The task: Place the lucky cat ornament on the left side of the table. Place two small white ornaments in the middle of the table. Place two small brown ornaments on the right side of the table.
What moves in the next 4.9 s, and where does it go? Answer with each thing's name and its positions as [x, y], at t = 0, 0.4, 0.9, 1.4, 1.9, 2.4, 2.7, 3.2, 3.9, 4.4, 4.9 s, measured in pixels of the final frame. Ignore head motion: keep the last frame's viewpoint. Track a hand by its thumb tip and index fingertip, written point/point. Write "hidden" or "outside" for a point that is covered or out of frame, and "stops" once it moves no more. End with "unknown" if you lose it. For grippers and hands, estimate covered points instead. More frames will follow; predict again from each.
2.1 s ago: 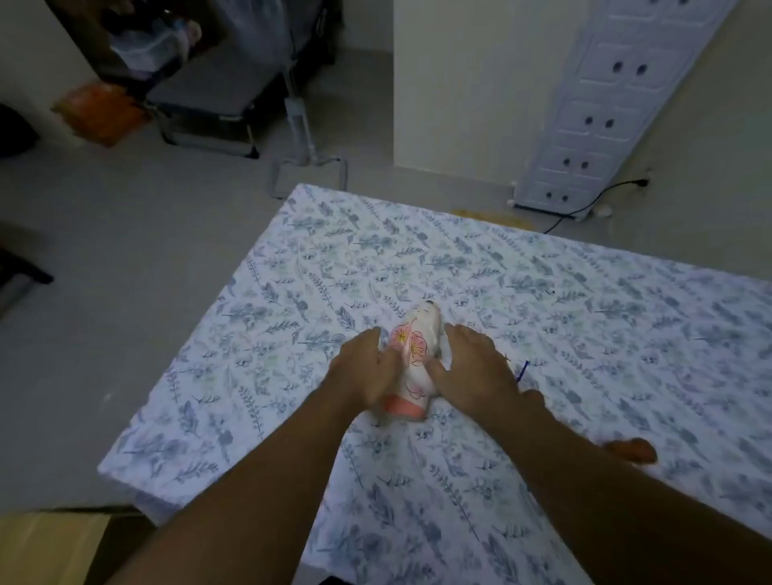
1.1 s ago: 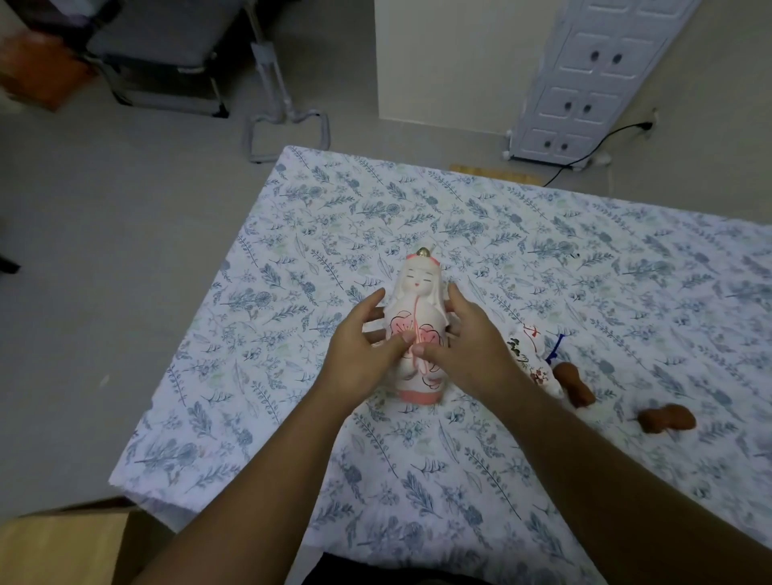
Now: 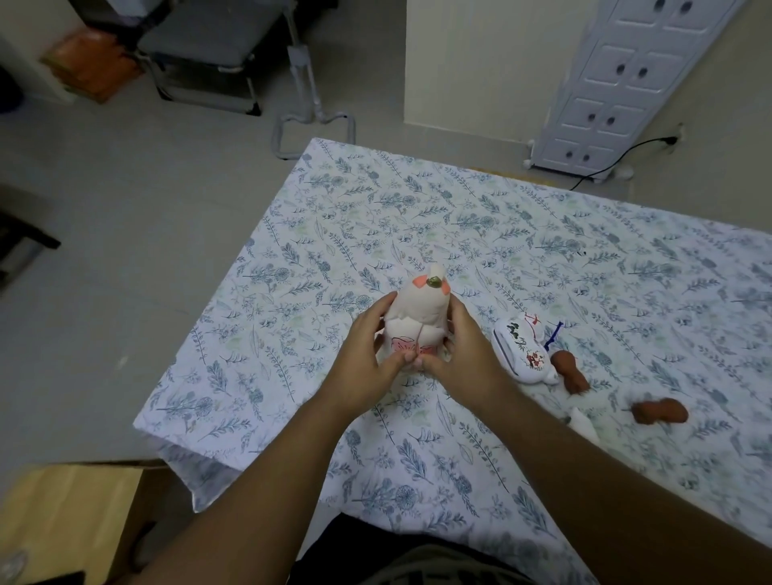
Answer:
white ornament with purple cord: [526, 349] [526, 349] [526, 349] [542, 353] [529, 349] [508, 357] [497, 365] [501, 364] [496, 356] stops
small white ornament: [583, 425] [583, 425] [582, 426] [582, 428] [561, 419] [554, 414] [548, 414] [547, 412] [549, 417] stops
small brown ornament: [569, 372] [569, 372] [569, 372] [569, 372] [569, 372] [569, 372] [569, 372] [569, 372] [569, 372] [573, 374] [588, 371]
small brown ornament: [660, 411] [660, 411] [660, 411] [660, 411] [660, 411] [660, 411] [660, 411] [660, 411] [660, 411] [656, 410] [635, 392]
left hand: [412, 352]/[396, 297] [421, 348]/[406, 305] [530, 397]/[516, 348] [561, 381]/[545, 323] [539, 381]/[531, 337] [529, 393]/[514, 348] [514, 402]/[499, 352] [502, 403]/[507, 348] [615, 411]/[620, 391] [587, 373]/[571, 356] [615, 395]/[591, 366]
right hand: [414, 361]/[425, 297] [433, 350]/[457, 297] [552, 402]/[568, 356] [577, 432]/[595, 405] [541, 423]/[561, 396] [556, 432]/[556, 387] [534, 427]/[551, 386] [537, 428]/[552, 385] [643, 434]/[650, 412] [664, 411]/[688, 396] [615, 395]/[644, 370]

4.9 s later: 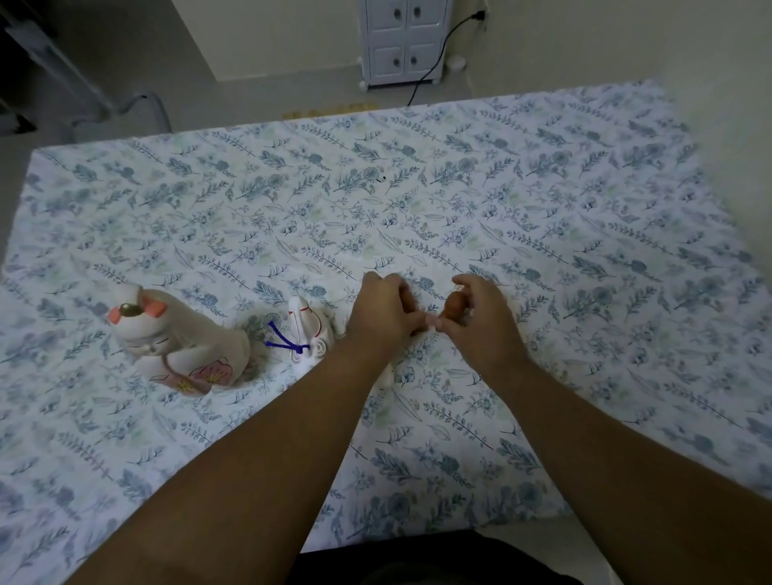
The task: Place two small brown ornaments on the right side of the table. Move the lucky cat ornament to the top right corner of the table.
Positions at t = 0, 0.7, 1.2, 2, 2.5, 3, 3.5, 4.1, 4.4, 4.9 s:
large white and pink lucky cat figurine: [177, 344] [177, 344] [177, 344] [177, 344] [175, 335] [284, 199] [687, 207] [746, 202] stops
small brown ornament: [454, 308] [442, 312] [442, 313] [429, 315] stops
left hand: [434, 319]/[406, 300] [408, 321]/[408, 298] [412, 323]/[404, 297] [190, 433]/[129, 390] [146, 372]/[98, 326] [242, 239]/[216, 162] [733, 221]/[771, 147] outside outside outside
right hand: [433, 321]/[451, 283] [430, 329]/[433, 300] [425, 331]/[436, 289] [232, 398]/[240, 327] [119, 357]/[131, 287] [208, 212]/[247, 113] [752, 202]/outside outside outside outside

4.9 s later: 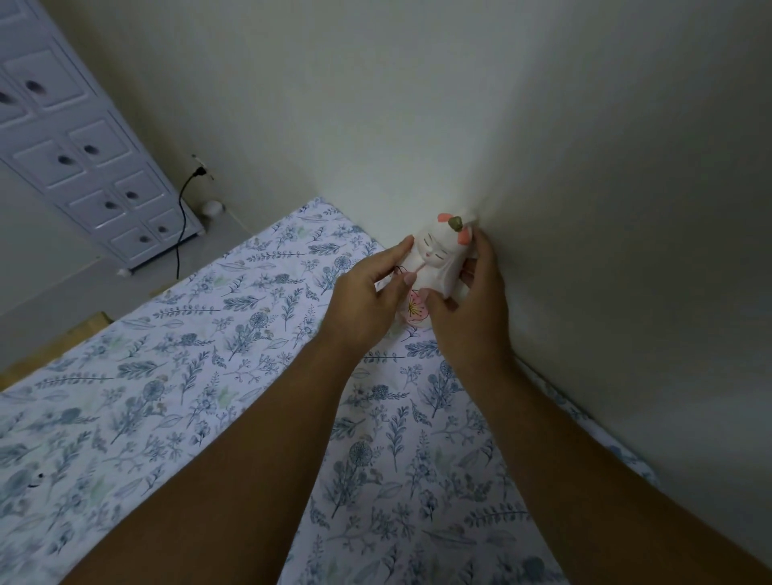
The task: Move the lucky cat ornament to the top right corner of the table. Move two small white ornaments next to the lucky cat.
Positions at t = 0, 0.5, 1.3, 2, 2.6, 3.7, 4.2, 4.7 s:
white ornament with purple cord: outside outside outside outside [286, 480] [460, 341] stops
small white ornament: hidden hidden outside outside [396, 504] [490, 369] [491, 371] [494, 374]
left hand: [408, 275]/[405, 238] [227, 435]/[207, 381] outside outside outside/[274, 474] [471, 382]/[459, 338] [454, 377]/[443, 340] [451, 370]/[442, 332]
right hand: [424, 294]/[469, 230] [284, 449]/[302, 369] outside outside [377, 552]/[391, 474] [484, 385]/[490, 359] [480, 388]/[502, 350] [481, 391]/[504, 352]

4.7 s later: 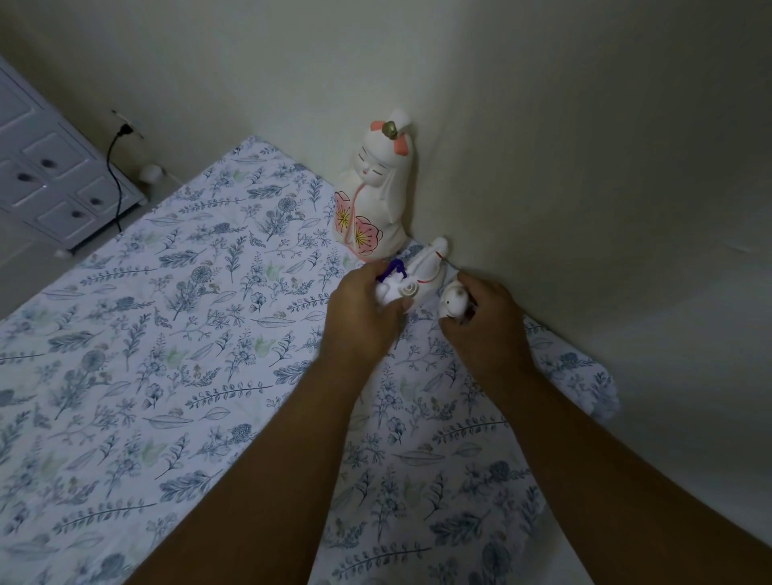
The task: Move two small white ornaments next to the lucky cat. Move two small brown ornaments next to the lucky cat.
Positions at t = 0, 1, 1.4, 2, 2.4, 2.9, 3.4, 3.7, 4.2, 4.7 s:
white ornament with purple cord: [413, 274] [402, 285] [410, 301] [410, 268] stops
small white ornament: [455, 300] [462, 306] [457, 311] [460, 300] [444, 299] [439, 300] [448, 300] [447, 302] stops
left hand: [406, 298]/[393, 260] [454, 306]/[399, 272] [444, 342]/[408, 289] [415, 296]/[402, 260] [412, 294]/[400, 261] [411, 297]/[398, 263] [412, 296]/[398, 263] [416, 307]/[398, 271] [212, 525]/[158, 465] outside
right hand: [440, 317]/[461, 276] [457, 318]/[464, 282] [451, 328]/[463, 288] [446, 317]/[468, 275] [427, 311]/[453, 273] [420, 316]/[443, 285] [426, 319]/[457, 282] [422, 326]/[454, 281] [253, 505]/[252, 428] outside

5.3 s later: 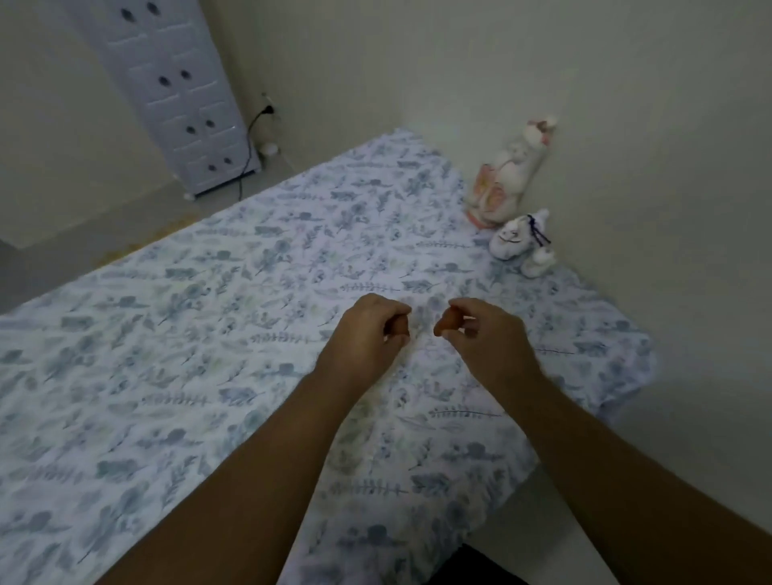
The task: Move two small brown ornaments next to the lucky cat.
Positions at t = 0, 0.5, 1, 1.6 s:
small brown ornament: [397, 324] [575, 268] stops
small brown ornament: [449, 321] [585, 286] stops
left hand: [410, 334]/[414, 306] [561, 273]/[561, 279] [569, 273]/[570, 275] [572, 272]/[578, 269]
right hand: [453, 328]/[462, 301] [592, 280]/[595, 276] stops

